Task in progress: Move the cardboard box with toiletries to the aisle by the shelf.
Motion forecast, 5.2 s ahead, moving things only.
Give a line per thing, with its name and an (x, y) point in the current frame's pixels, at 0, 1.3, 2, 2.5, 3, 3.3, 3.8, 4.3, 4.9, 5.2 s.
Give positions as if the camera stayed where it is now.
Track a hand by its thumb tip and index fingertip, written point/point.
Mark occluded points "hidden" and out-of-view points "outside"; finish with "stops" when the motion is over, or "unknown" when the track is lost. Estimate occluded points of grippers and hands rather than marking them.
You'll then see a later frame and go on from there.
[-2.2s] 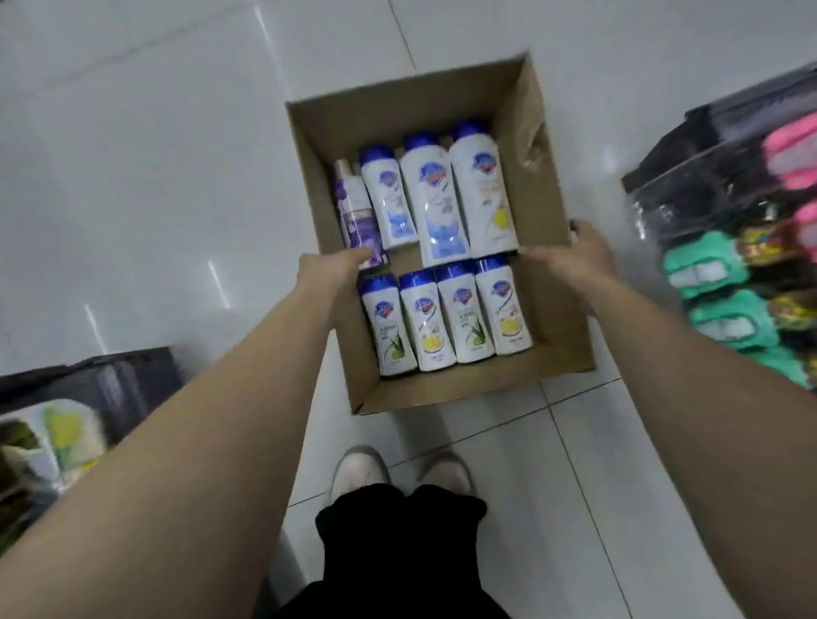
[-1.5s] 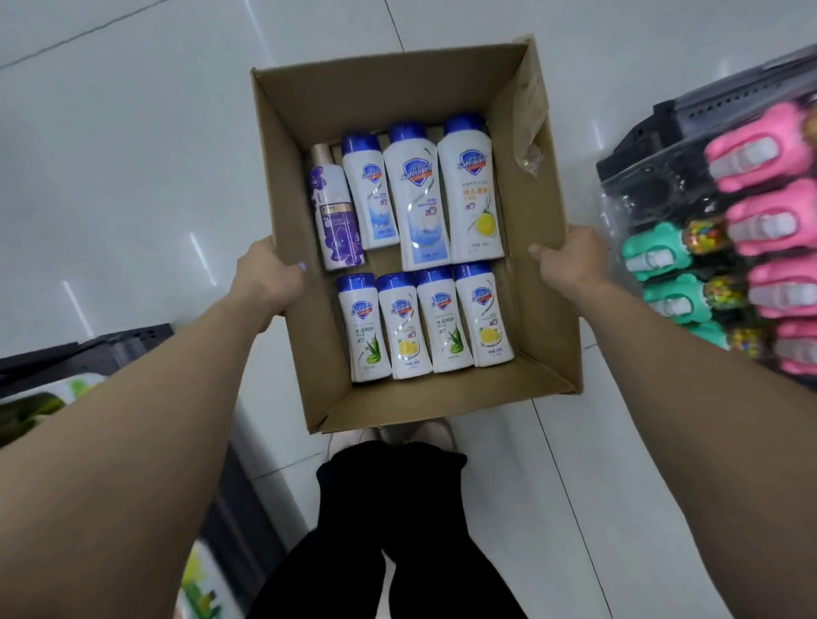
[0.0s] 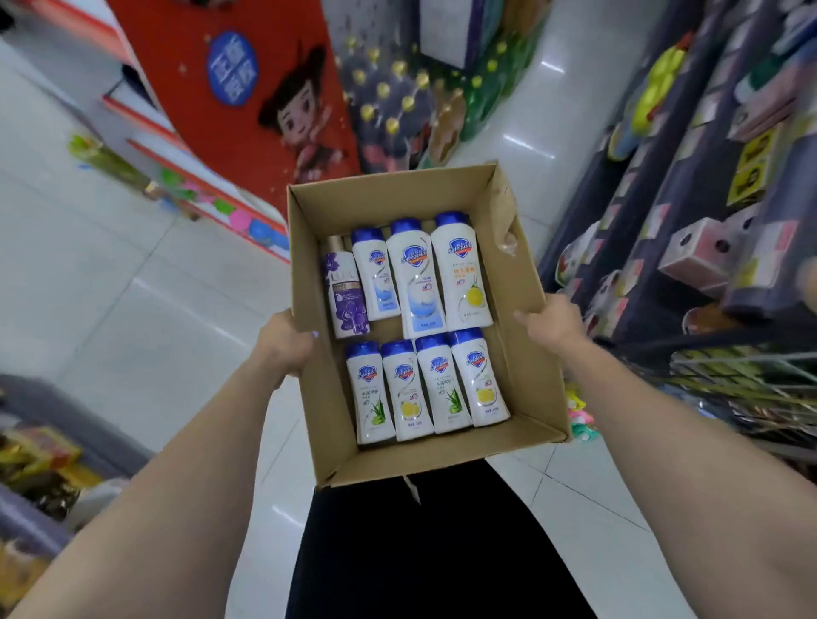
open cardboard box: (425, 325) outside outside outside outside outside (564, 25) (529, 110) (520, 146) (519, 150)
purple and white Lux bottle: (343, 288) outside outside outside (671, 28) (653, 50) (584, 112) (537, 165) (528, 190) (526, 193)
small blue-label Safeguard bottle: (377, 273) outside outside outside (671, 34) (644, 55) (565, 106) (522, 158) (515, 183) (513, 186)
large blue-label Safeguard bottle: (416, 278) outside outside outside outside outside outside (544, 74) (527, 125) (522, 132)
large lemon Safeguard bottle: (461, 272) outside outside (695, 11) (639, 31) (598, 48) (519, 69) (495, 128) (492, 157) (491, 159)
small aloe Safeguard bottle: (370, 393) (498, 63) outside outside outside (590, 2) (578, 54) (552, 124) (541, 156) (539, 160)
small lemon Safeguard bottle: (407, 389) (526, 71) outside outside outside (572, 2) (558, 41) (538, 113) (529, 146) (528, 150)
small aloe Safeguard bottle: (443, 383) (562, 68) (597, 5) (582, 6) outside (555, 1) (538, 31) (525, 102) (518, 137) (517, 141)
small lemon Safeguard bottle: (480, 376) (591, 83) (608, 28) (578, 30) (553, 5) (534, 8) (517, 23) (511, 95) (507, 130) (505, 134)
left hand: (312, 333)/(316, 322) outside outside outside outside (657, 4)/(655, 19) (614, 76)/(605, 98) (558, 145)/(557, 160) (546, 171)/(546, 185) (540, 174)/(543, 190)
right hand: (519, 309)/(526, 310) (670, 61)/(682, 88) (667, 56)/(656, 87) (613, 72)/(603, 89) (552, 57)/(542, 72) (521, 55)/(517, 60) (476, 49)/(469, 60) (479, 109)/(472, 114) (482, 139)/(474, 142) (485, 141)/(473, 146)

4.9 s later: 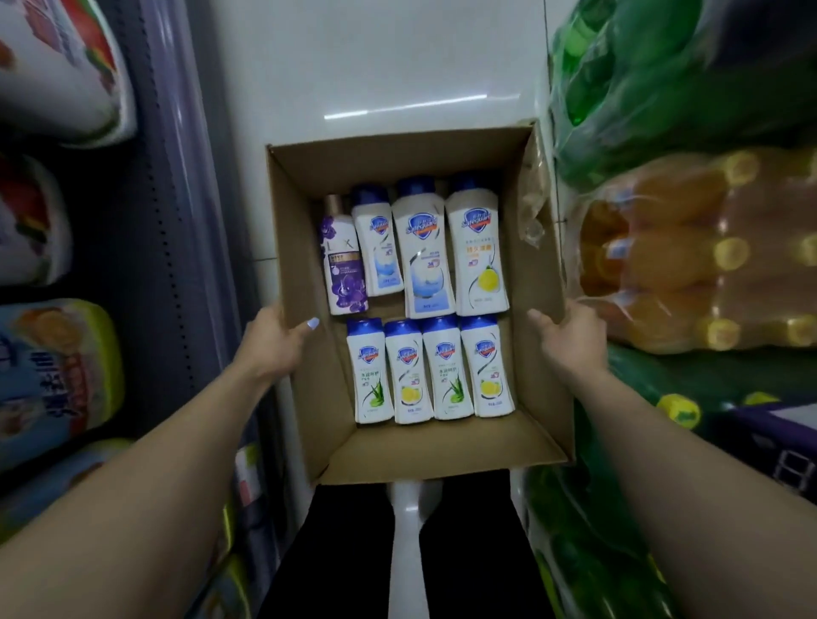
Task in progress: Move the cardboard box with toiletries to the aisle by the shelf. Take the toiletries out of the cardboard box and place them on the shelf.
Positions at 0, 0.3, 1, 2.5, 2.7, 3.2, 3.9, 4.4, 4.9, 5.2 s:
large blue-label Safeguard bottle: (424, 249) (441, 269) (413, 284) stops
left hand: (320, 313)/(308, 294) (337, 308)/(313, 291) (450, 359)/(438, 350) unknown
right hand: (532, 310)/(544, 303) (522, 317)/(539, 299) (475, 358)/(487, 344) unknown

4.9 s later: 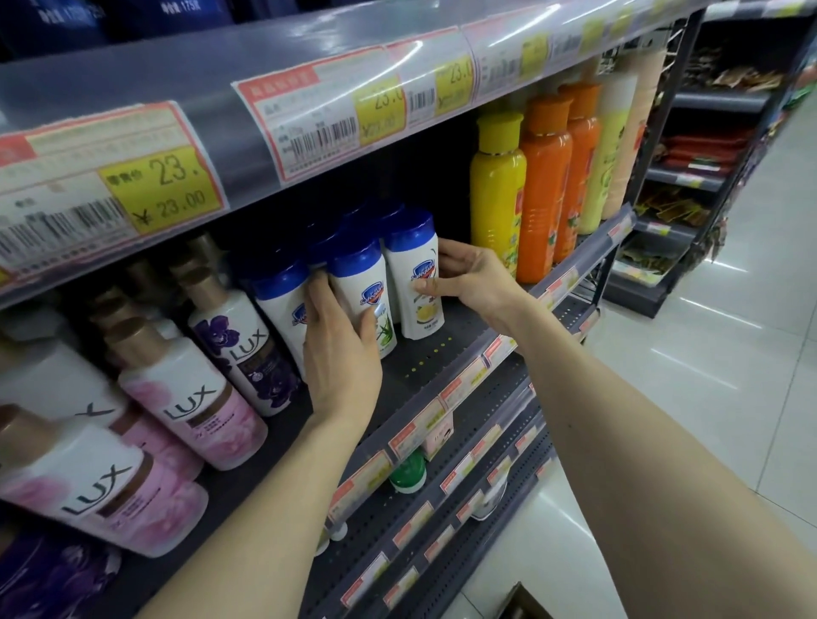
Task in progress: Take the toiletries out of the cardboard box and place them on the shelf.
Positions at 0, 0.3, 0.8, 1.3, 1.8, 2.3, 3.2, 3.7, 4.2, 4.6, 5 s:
small aloe Safeguard bottle: outside outside outside outside outside outside outside outside (497, 396) (380, 314) (387, 317)
small lemon Safeguard bottle: outside outside outside outside outside outside outside outside (571, 373) (456, 270) (439, 288)
small aloe Safeguard bottle: (363, 296) (356, 296) (358, 297) hidden hidden hidden hidden hidden (342, 264) stops
left hand: (369, 307)/(326, 264) (370, 309)/(307, 254) (399, 330)/(346, 282) outside outside outside outside outside/(530, 613) (518, 410)/(502, 379) (404, 321)/(383, 299) (412, 328)/(383, 311)
right hand: (416, 287)/(419, 246) (418, 296)/(433, 249) (493, 342)/(506, 300) outside outside outside outside outside (573, 398)/(556, 353) (463, 294)/(449, 257) (446, 310)/(435, 274)

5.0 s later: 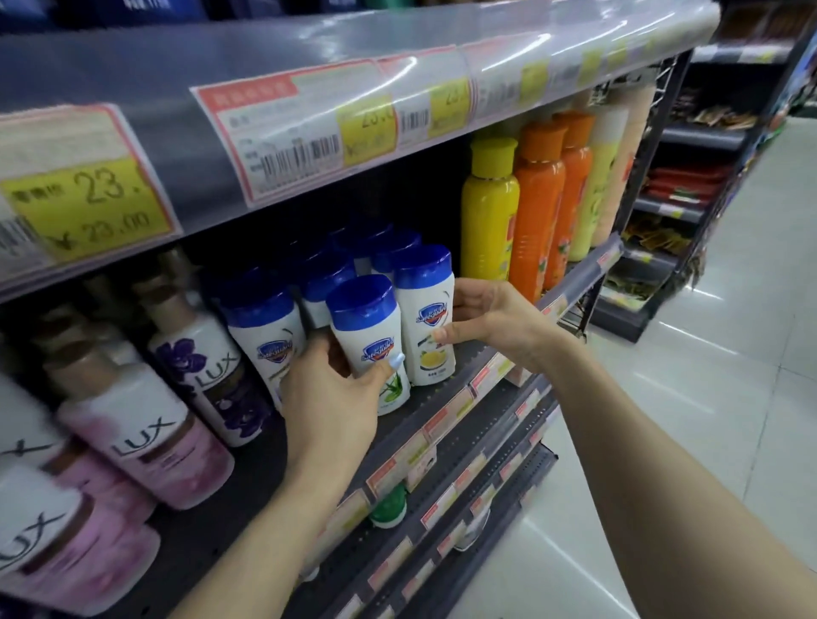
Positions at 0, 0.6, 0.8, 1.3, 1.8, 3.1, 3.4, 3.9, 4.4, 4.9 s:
left hand: (396, 357)/(366, 337) (395, 350)/(343, 333) (396, 356)/(346, 335) (516, 548)/(473, 500) outside outside outside outside outside outside
right hand: (433, 337)/(422, 298) (436, 339)/(427, 301) (438, 344)/(429, 304) (563, 489)/(562, 450) outside outside outside outside outside outside

